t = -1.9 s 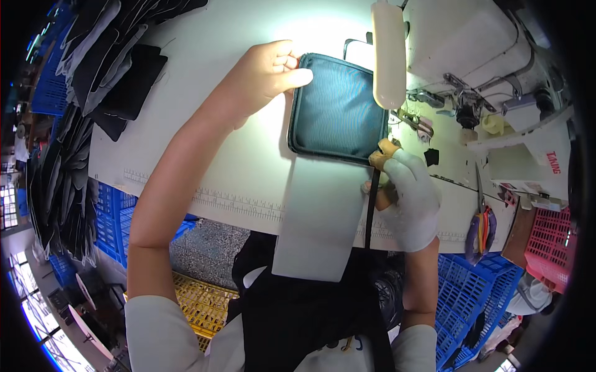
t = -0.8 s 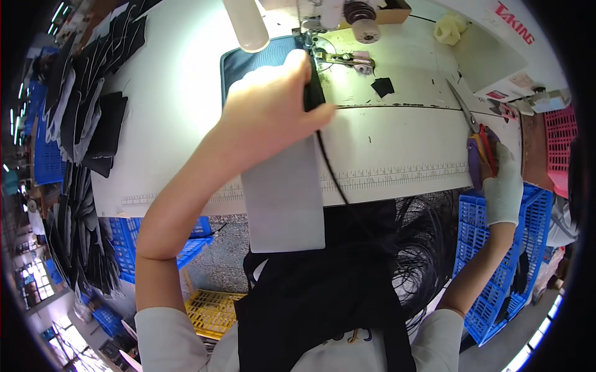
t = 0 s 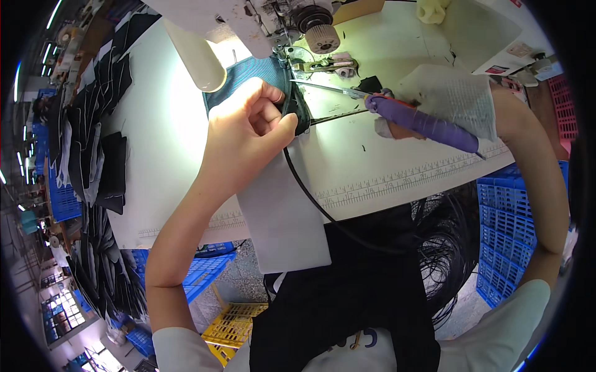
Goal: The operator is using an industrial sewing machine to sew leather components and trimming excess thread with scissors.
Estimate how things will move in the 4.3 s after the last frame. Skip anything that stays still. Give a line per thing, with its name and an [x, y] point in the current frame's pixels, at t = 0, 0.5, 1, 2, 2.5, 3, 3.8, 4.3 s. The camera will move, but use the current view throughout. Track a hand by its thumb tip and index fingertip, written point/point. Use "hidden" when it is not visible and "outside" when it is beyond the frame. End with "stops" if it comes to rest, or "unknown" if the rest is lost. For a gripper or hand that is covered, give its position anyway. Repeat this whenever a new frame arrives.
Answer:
scissors with purple, red and yellow handles: [382, 102] [377, 96] [466, 152] [414, 157] [373, 128] [366, 118] [372, 119] [373, 117]
long black piping strip: [294, 172] [293, 175] [291, 180] [284, 188] [275, 185] [276, 185] [281, 183] [286, 180]
left hand: [288, 122]/[282, 112] [286, 123]/[283, 111] [309, 96]/[315, 93] [280, 90]/[277, 90] [259, 78]/[255, 80] [270, 85]/[263, 92] [277, 81]/[274, 86] [278, 81]/[275, 86]
right hand: [409, 125]/[420, 112] [408, 110]/[406, 91] [462, 160]/[466, 178] [422, 170]/[439, 167] [394, 151]/[413, 152] [390, 140]/[413, 146] [393, 147]/[415, 155] [386, 139]/[409, 148]

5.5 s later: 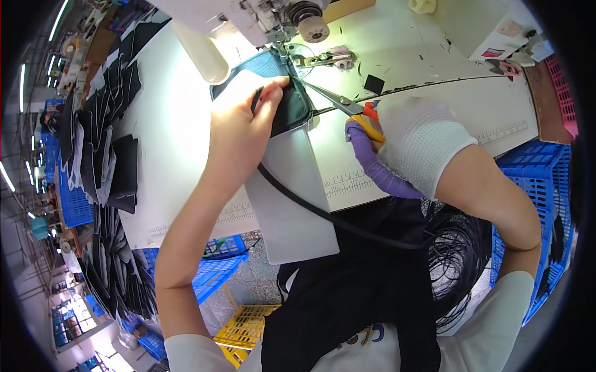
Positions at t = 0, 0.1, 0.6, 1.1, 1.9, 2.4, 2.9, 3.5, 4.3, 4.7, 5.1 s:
black leather panel with plain grey flap: [265, 98] [266, 94] [264, 98] [266, 98] [264, 96] [265, 94] [263, 90] [255, 67] [231, 112] [237, 113] [257, 119]
scissors with purple, red and yellow handles: [361, 115] [362, 114] [363, 114] [368, 113] [376, 111] [377, 107] [381, 118] [408, 119] [470, 108] [474, 112] [474, 112]
long black piping strip: [284, 191] [288, 199] [274, 213] [271, 208] [270, 207] [271, 207] [267, 200] [262, 190] [257, 230] [272, 192] [290, 144]
left hand: [277, 97]/[280, 98] [283, 101]/[287, 93] [270, 117]/[282, 90] [274, 106]/[293, 83] [284, 108]/[298, 92] [286, 105]/[297, 89] [275, 100]/[288, 84] [261, 91]/[280, 74] [247, 133]/[263, 119] [235, 103]/[247, 91] [235, 110]/[229, 89]
right hand: [364, 128]/[388, 145] [363, 126]/[388, 145] [411, 137]/[429, 155] unknown

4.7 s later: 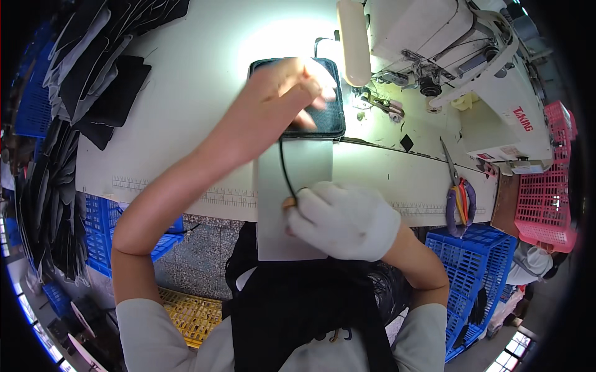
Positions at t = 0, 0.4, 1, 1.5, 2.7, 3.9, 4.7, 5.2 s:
black leather panel with plain grey flap: [296, 104] [294, 117] [281, 95] [249, 11] hidden hidden hidden hidden
black leather panel with folded grey flap: hidden hidden hidden hidden outside [312, 92] [315, 86] [319, 78]
long black piping strip: [291, 191] [327, 156] [332, 162] [342, 170] [350, 163] [361, 181] [347, 182] [342, 177]
left hand: [305, 96]/[313, 91] [281, 98]/[281, 74] [237, 61]/[242, 49] [189, 1]/[191, 1] [108, 23]/outside [319, 115]/[340, 105] [326, 110]/[345, 104] [325, 101]/[340, 98]
right hand: [309, 220]/[291, 203] [328, 180]/[319, 157] [330, 190]/[318, 168] [345, 206]/[327, 191] [353, 193]/[350, 163] [356, 174]/[359, 143] [347, 162]/[347, 135] [344, 154]/[347, 125]

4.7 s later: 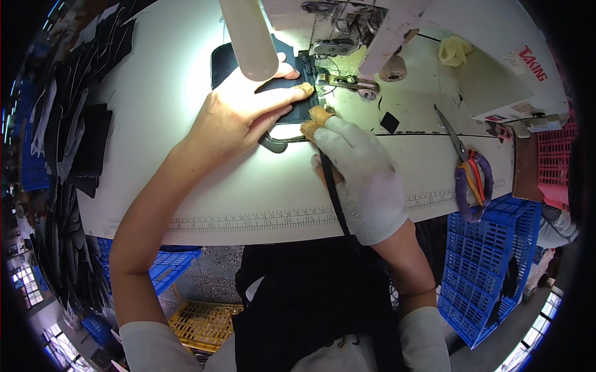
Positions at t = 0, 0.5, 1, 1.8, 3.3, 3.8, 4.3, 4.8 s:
black leather panel with folded grey flap: [264, 84] [267, 73] [255, 59] [265, 55] [264, 98] [264, 108] [250, 107] [260, 89]
long black piping strip: [330, 181] [321, 178] [314, 181] [400, 123] [366, 157] [364, 177] [369, 157] [369, 157]
left hand: [284, 106]/[305, 94] [282, 97]/[298, 88] [280, 74]/[291, 64] [286, 55]/[308, 35] [289, 114]/[311, 100] [283, 123]/[303, 108] [292, 101]/[295, 74] [277, 105]/[288, 79]
right hand: [322, 160]/[314, 130] [316, 153]/[308, 119] [311, 188]/[304, 160] [340, 101]/[336, 76] [554, 120]/[552, 115] [371, 158]/[354, 137] unknown

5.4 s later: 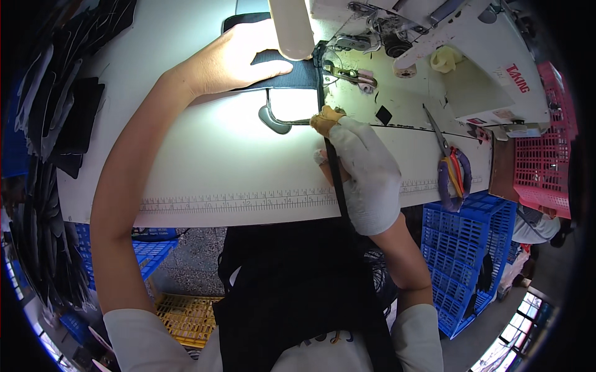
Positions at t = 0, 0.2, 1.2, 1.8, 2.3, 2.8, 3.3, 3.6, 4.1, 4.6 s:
black leather panel with folded grey flap: [270, 54] [271, 46] [262, 68] [266, 91] [272, 100] [270, 79] [270, 45] [271, 41] [269, 42] [258, 68]
long black piping strip: [333, 163] [336, 157] [396, 119] [402, 113] [333, 153] [323, 169] [314, 162] [329, 162] [404, 120] [421, 116]
left hand: [281, 65]/[294, 54] [276, 56]/[297, 35] [291, 84]/[303, 75] [288, 102]/[299, 97] [296, 122]/[302, 111] [281, 108]/[298, 99] [279, 63]/[290, 59] [274, 45]/[287, 45] [277, 21]/[293, 23] [286, 69]/[306, 73]
right hand: [325, 155]/[320, 126] [323, 140]/[322, 109] [347, 89]/[344, 65] [356, 87]/[353, 64] [325, 149]/[321, 117] [328, 164]/[315, 132] [322, 160]/[308, 133] [324, 155]/[316, 125] [354, 96]/[346, 73] [357, 82]/[352, 68]

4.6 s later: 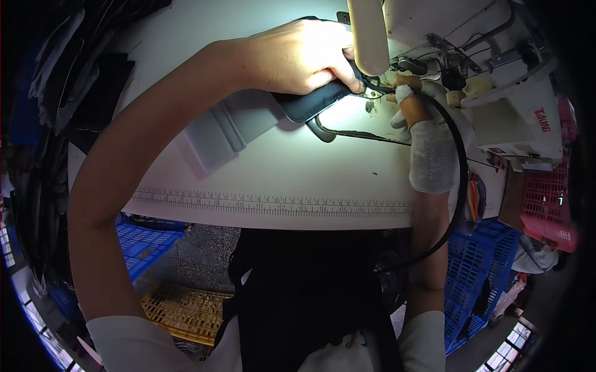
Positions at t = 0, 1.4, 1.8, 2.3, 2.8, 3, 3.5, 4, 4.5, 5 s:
black leather panel with folded grey flap: [307, 70] [323, 110] [320, 90] [316, 73] [305, 60] [309, 60] [316, 71] [322, 54] [318, 47] [315, 46]
long black piping strip: [458, 144] [404, 163] [363, 181] [357, 170] [349, 177] [351, 177] [337, 180] [339, 179] [437, 153] [435, 146]
left hand: [335, 76]/[354, 84] [353, 126]/[367, 105] [334, 141]/[353, 111] [333, 107]/[347, 77] [257, 85]/[264, 70] [256, 44]/[265, 36] [306, 86]/[324, 70] [312, 66]/[334, 52] [321, 52]/[346, 72] [327, 54]/[356, 73]
right hand: [402, 101]/[398, 86] [375, 131]/[374, 105] [358, 163]/[366, 134] [356, 163]/[360, 132] [356, 163]/[360, 131] [359, 160]/[362, 132] [345, 170]/[347, 140] [348, 187]/[344, 158] [394, 112]/[392, 94] [394, 107]/[393, 87]

